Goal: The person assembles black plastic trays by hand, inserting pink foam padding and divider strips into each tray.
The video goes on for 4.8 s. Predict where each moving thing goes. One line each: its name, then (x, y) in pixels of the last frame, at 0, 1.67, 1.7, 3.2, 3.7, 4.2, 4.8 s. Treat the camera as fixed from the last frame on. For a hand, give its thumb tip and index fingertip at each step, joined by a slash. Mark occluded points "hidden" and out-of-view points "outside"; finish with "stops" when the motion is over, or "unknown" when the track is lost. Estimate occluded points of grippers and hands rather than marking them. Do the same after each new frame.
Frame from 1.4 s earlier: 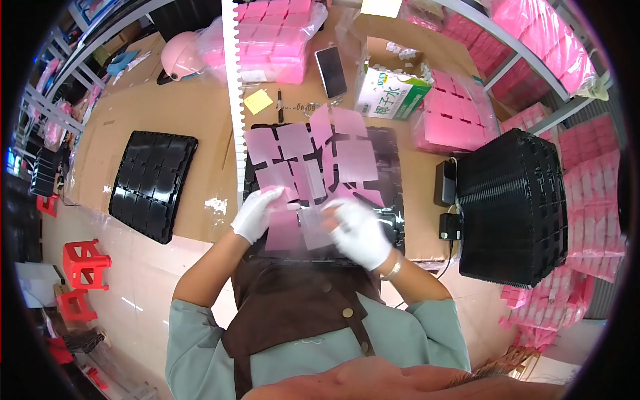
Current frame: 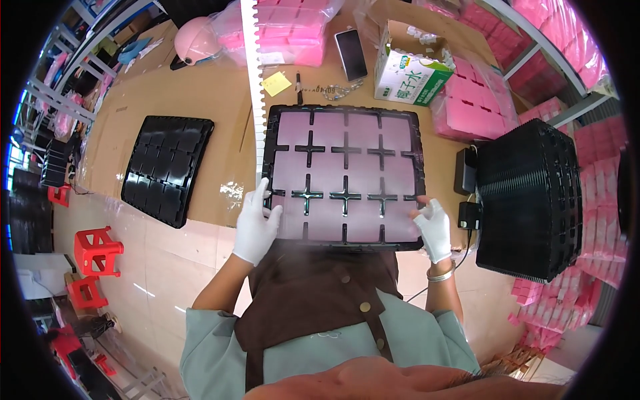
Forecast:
black plastic tray: (345, 176) (342, 175) (342, 176) (79, 187) (151, 163) (164, 162) (167, 164)
pink foam sheet: (345, 176) (343, 175) (343, 176) (79, 188) hidden hidden hidden
white strip of adhesive tabs: (256, 80) (256, 80) (256, 80) (256, 80) (256, 80) (256, 80) (243, 99)
left hand: (277, 210)/(263, 180) (292, 236)/(295, 213) (288, 248)/(293, 225) (89, 294)/(80, 286) (164, 196)/(164, 184) (189, 206)/(187, 192) (263, 156)/(261, 155)
right hand: (413, 212)/(419, 200) (399, 229)/(400, 207) (395, 245)/(396, 224) (375, 214)/(391, 174) (342, 231)/(342, 216) (336, 224)/(335, 210) (312, 201)/(309, 192)

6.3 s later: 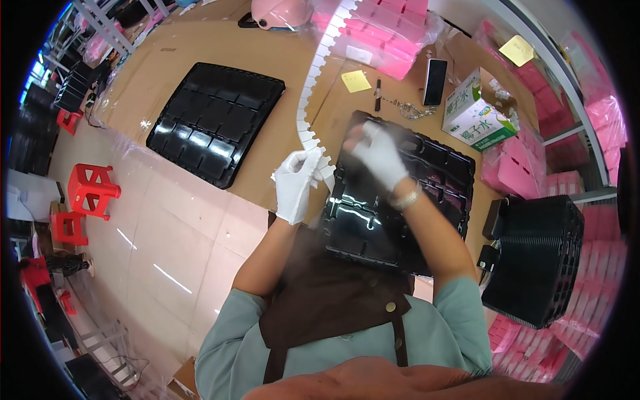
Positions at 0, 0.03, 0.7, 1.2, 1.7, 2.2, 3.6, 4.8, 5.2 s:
white strip of adhesive tabs: (307, 95) (307, 95) (308, 108) (326, 110) (352, 99) (348, 100) (340, 109) (360, 95) (353, 95)
small white adhesive tab: hidden hidden hidden hidden (387, 193) (459, 171) stops
left hand: (317, 152)/(321, 152) (318, 153)/(322, 153) (316, 143)/(321, 144) (334, 164)/(336, 166) (356, 143)/(361, 144) (343, 151)/(347, 156) (337, 161)/(344, 157) (326, 175)/(337, 174) (325, 178)/(337, 177)
right hand: (346, 147)/(353, 139) (342, 155)/(348, 148) (350, 227)/(351, 224) (350, 187)/(352, 177) (387, 193)/(394, 190) (454, 168)/(462, 160) (443, 257)/(446, 254) (461, 167)/(460, 164) (463, 167)/(462, 166)

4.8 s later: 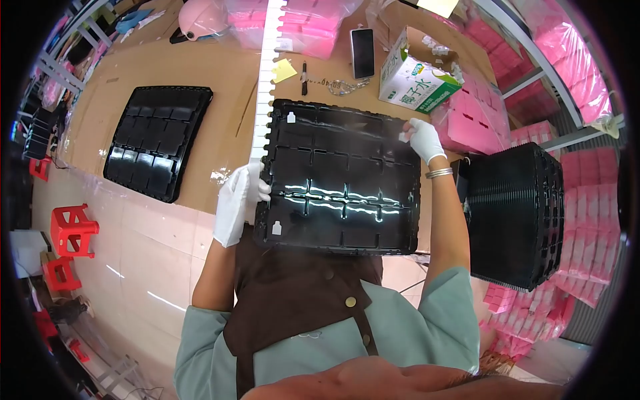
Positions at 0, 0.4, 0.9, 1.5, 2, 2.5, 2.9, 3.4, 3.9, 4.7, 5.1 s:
white strip of adhesive tabs: (266, 85) (261, 86) (254, 94) (254, 101) (262, 95) stops
small white adhesive tab: (404, 137) (403, 137) (301, 123) hidden hidden hidden hidden hidden hidden hidden hidden
left hand: (244, 170)/(260, 167) (247, 173)/(264, 170) (246, 189)/(254, 181) (257, 232)/(256, 227) (249, 239)/(239, 223) (283, 204)/(284, 193) (286, 202)/(288, 195) (256, 206)/(257, 196) (255, 206)/(260, 197) (255, 209)/(259, 201) (253, 211)/(257, 202)
right hand: (406, 134)/(405, 131) (408, 132)/(407, 132) (306, 114)/(305, 112) (300, 112)/(301, 111) (298, 113)/(300, 111) (299, 113)/(301, 111) (302, 108)/(303, 107) (298, 188)/(299, 186) (288, 220)/(286, 217) (284, 221)/(285, 220) (342, 160)/(334, 159)

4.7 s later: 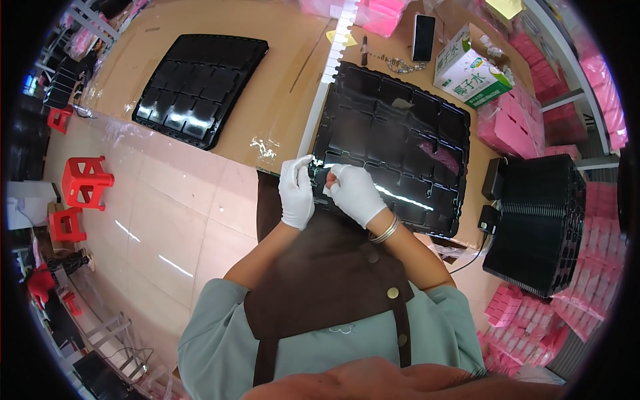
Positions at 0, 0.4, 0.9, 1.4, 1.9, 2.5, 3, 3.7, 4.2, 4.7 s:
pink foam sheet: hidden hidden hidden (516, 115) (435, 133) (393, 146) (392, 152) stops
left hand: (302, 168)/(309, 159) (300, 168)/(305, 161) (296, 169)/(300, 163) (290, 152)/(287, 138) (369, 137)/(385, 152) (344, 135)/(345, 136) (327, 174)/(314, 142) (384, 133)/(380, 101) (373, 113)/(360, 79) (374, 109)/(355, 78)
right hand: (332, 184)/(332, 183) (406, 131)/(400, 128) (502, 60)/(506, 61) (520, 123)/(519, 126) (411, 168)/(411, 161) (451, 179)/(456, 178) (444, 193)/(445, 195) (426, 140)/(450, 122) (423, 133)/(451, 115) (426, 132)/(452, 113)

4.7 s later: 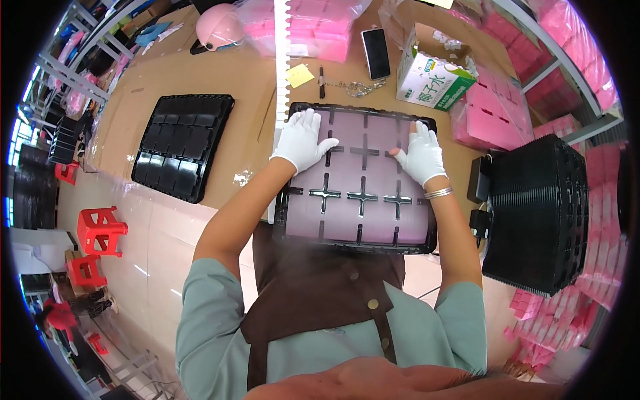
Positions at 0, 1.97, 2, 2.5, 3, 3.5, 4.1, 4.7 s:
black plastic tray: (360, 177) (264, 121) (218, 117) (163, 134) (180, 143) stops
pink foam sheet: (360, 177) (264, 121) (217, 118) hidden hidden hidden hidden hidden
white strip of adhesive tabs: (282, 70) (282, 70) (282, 70) (282, 70) (282, 66) (259, 82) (225, 84) (229, 84)
left hand: (334, 140)/(312, 114) (165, 226)/(174, 208) (133, 236)/(139, 214) (174, 164)/(172, 156) (207, 176)/(206, 167) (283, 120)/(284, 124) (247, 113)/(254, 115) (250, 124)/(257, 125)
right hand: (392, 151)/(417, 124) (425, 221)/(457, 176) (417, 214)/(447, 159) (316, 137)/(319, 112) (286, 130)/(283, 124) (293, 140)/(295, 139) (313, 120)/(312, 116) (299, 120)/(311, 108)

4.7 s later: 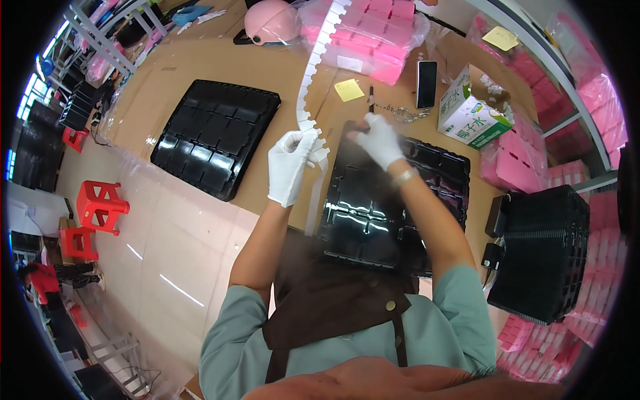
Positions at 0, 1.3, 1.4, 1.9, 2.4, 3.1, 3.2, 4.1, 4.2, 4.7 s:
white strip of adhesive tabs: (305, 88) (330, 95) (338, 97) (372, 92) (353, 80) (382, 98) (387, 102) (368, 107) (369, 108) (366, 103)
small white adhesive tab: hidden hidden hidden (391, 162) (454, 168) (462, 173) stops
left hand: (313, 134)/(317, 135) (337, 126)/(341, 132) (344, 129)/(347, 134) (374, 130)/(376, 134) (354, 123)/(358, 124) (382, 144)/(382, 140) (385, 145)/(383, 143) (360, 135)/(364, 137) (361, 136)/(363, 139) (354, 135)/(358, 139)
right hand: (351, 137)/(363, 126) (347, 203)/(354, 195) (364, 168)/(367, 156) (384, 158)/(386, 157) (455, 166)/(456, 165) (388, 157)/(388, 153) (391, 158)/(392, 155) (448, 258)/(447, 258) (450, 256)/(449, 257) (458, 222)/(457, 221)

